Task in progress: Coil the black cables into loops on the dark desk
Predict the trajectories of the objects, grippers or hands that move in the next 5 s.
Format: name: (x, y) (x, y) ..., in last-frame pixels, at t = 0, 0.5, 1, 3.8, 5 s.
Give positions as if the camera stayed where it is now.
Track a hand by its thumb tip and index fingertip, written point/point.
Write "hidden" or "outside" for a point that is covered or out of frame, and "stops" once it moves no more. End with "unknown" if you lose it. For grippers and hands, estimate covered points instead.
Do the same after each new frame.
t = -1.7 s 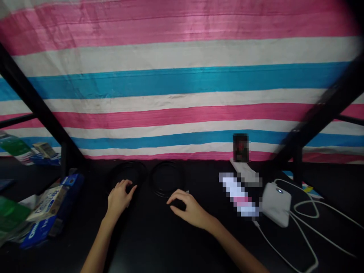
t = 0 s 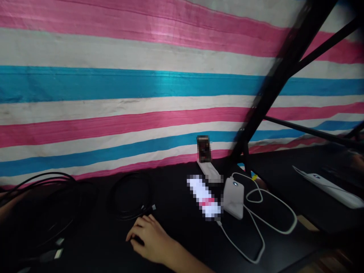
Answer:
right hand: (131, 243)/(127, 242) (132, 243)/(126, 242) (125, 237)/(118, 230) unknown

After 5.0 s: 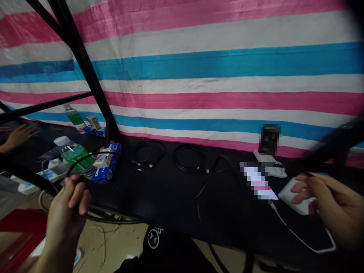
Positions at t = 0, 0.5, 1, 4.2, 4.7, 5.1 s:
black cable: (193, 209) (193, 172) (189, 174) (190, 162) (201, 157) (215, 169)
left hand: (79, 173)/(83, 177) (165, 167)/(174, 162) (176, 161)/(177, 173) unknown
right hand: (305, 177)/(293, 179) (233, 172)/(223, 176) (213, 162)/(214, 154) (231, 160)/(221, 157) (230, 157)/(217, 159) (227, 170)/(211, 163)

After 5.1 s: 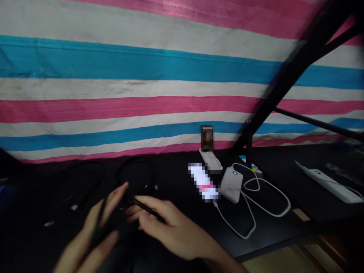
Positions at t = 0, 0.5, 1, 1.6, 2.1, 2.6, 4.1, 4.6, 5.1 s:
black cable: (126, 216) (134, 225) (133, 221) (135, 148) (127, 148) (147, 198) (93, 229) (59, 268) hidden
right hand: (139, 214)/(126, 202) (136, 210)/(135, 225) (189, 170)/(198, 183) (160, 125)/(157, 140) unknown

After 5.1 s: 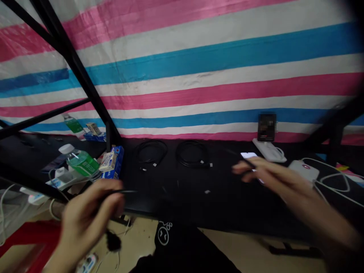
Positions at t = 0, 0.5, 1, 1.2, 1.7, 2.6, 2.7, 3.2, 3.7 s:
black cable: (176, 193) (215, 168) (199, 158) (193, 156) (204, 175) (203, 144) (202, 147) (204, 162) (199, 145)
left hand: (117, 195)/(119, 191) (197, 185)/(182, 155) (184, 154)/(187, 147) (190, 156)/(190, 147) (197, 169)/(202, 167) (201, 157)/(203, 154) (192, 149)/(194, 153) (193, 157)/(184, 162) (186, 139)/(184, 143)
right hand: (251, 170)/(237, 170) (237, 172)/(227, 167) (210, 167)/(206, 152) (201, 156)/(207, 138) (205, 172)/(226, 183) (230, 154)/(233, 172) (227, 154)/(233, 171) (217, 148)/(212, 151) (211, 139)/(210, 138)

